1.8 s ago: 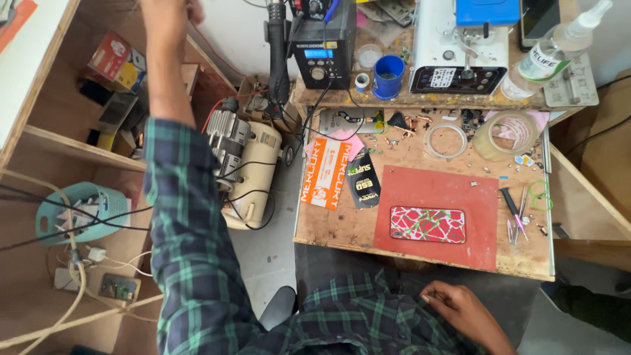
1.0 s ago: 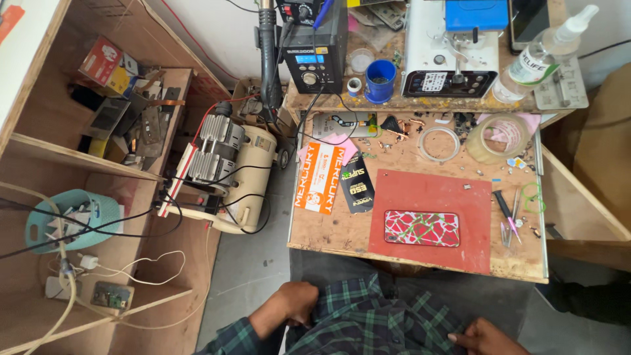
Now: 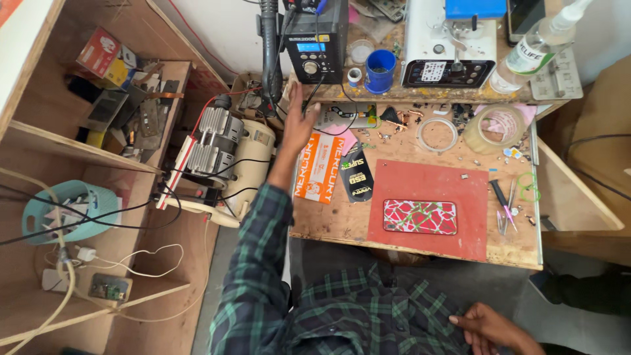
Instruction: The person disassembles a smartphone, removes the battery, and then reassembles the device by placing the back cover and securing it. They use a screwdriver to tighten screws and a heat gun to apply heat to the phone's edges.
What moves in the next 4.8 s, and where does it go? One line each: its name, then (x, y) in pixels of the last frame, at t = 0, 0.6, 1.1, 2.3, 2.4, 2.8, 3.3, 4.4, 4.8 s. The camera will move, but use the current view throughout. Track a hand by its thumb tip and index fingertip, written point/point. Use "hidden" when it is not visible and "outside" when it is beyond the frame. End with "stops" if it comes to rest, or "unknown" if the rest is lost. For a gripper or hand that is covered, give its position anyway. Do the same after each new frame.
blue heat gun with black cord: hidden hidden hidden hidden hidden hidden (134, 272) (364, 150) (380, 164)
left hand: (320, 103)/(299, 76) (336, 100)/(309, 73) (297, 104)/(285, 77) (349, 180)/(336, 147) (349, 185)/(336, 153) (347, 188)/(334, 156) (334, 190)/(321, 161) (363, 141)/(374, 139) (392, 190)/(382, 156)
right hand: (452, 316)/(473, 339) (453, 317)/(473, 342) (455, 317)/(473, 343) (454, 317)/(473, 343) (454, 318)/(472, 343) (454, 320)/(473, 345) (452, 317)/(470, 341) (403, 259)/(396, 249) (409, 274)/(403, 259)

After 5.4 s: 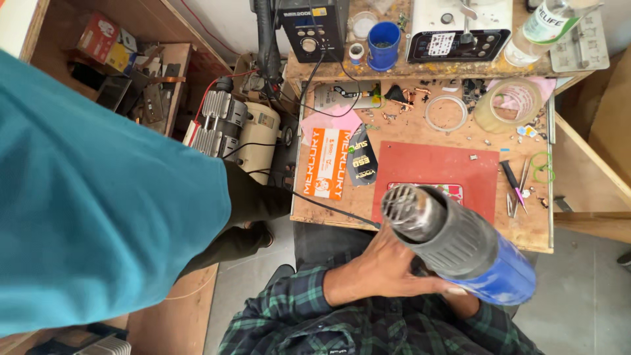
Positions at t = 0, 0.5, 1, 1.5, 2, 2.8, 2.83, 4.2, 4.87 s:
blue heat gun with black cord: (473, 258) (504, 256) (578, 291) (601, 304) (608, 309) (615, 313) (614, 313) (572, 319) (561, 170)
left hand: (451, 293)/(444, 215) (389, 256)/(389, 212) (395, 292)/(399, 258) (365, 248)/(359, 241) (365, 247)/(360, 238) (368, 249)/(363, 241) (368, 250)/(363, 242) (347, 229)/(347, 220) (375, 231)/(377, 222)
right hand: (430, 260)/(432, 212) (469, 276)/(443, 256) (523, 310)/(512, 283) (574, 311)/(562, 294) (582, 319)/(572, 300) (588, 323)/(579, 301) (588, 323)/(580, 300) (591, 335)/(587, 316) (544, 223)/(538, 212)

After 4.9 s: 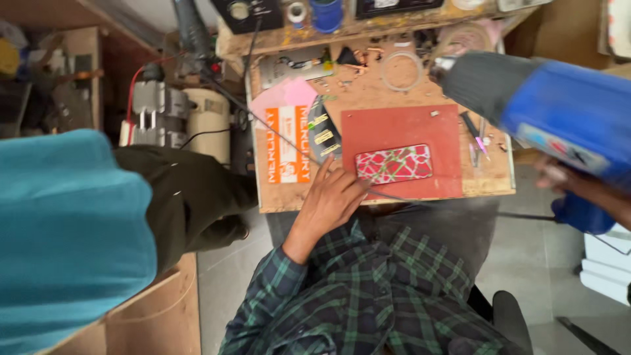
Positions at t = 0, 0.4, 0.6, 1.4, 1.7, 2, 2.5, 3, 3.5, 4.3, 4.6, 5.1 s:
blue heat gun with black cord: (562, 113) (564, 109) (609, 129) (491, 195) (476, 179) (476, 159) (523, 123) (510, 171) (477, 151) (472, 156) (473, 145) (458, 161)
left hand: (361, 197)/(362, 188) (368, 222)/(334, 227) (366, 209)/(332, 213) (371, 193)/(330, 139) (381, 191)/(341, 120) (394, 179)/(354, 121) (365, 154)/(364, 160) (378, 132)/(379, 112) (381, 187)/(374, 141) (375, 186)/(373, 142) (361, 181)/(373, 142) (337, 153)/(334, 129)
right hand: (535, 171)/(527, 159) (553, 154)/(529, 147) (595, 169)/(568, 164) (523, 227)/(518, 203) (516, 202)/(510, 175) (529, 186)/(527, 159) (522, 174)/(522, 141) (524, 174)/(523, 143) (519, 172)/(517, 145) (520, 168)/(518, 148) (516, 164)/(519, 144) (503, 169)/(502, 150)

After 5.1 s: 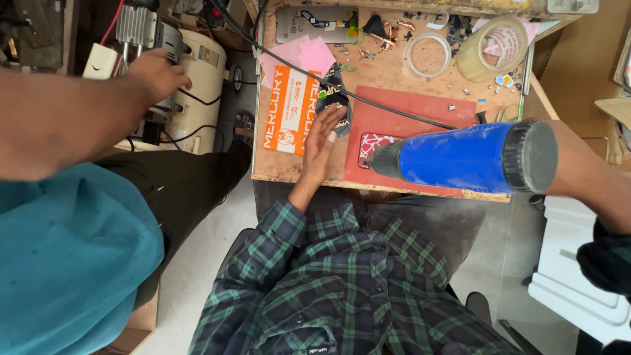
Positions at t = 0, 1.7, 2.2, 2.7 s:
left hand: (337, 133)/(336, 106) (324, 131)/(325, 114) (290, 76)/(270, 48) (259, 85)/(254, 75)

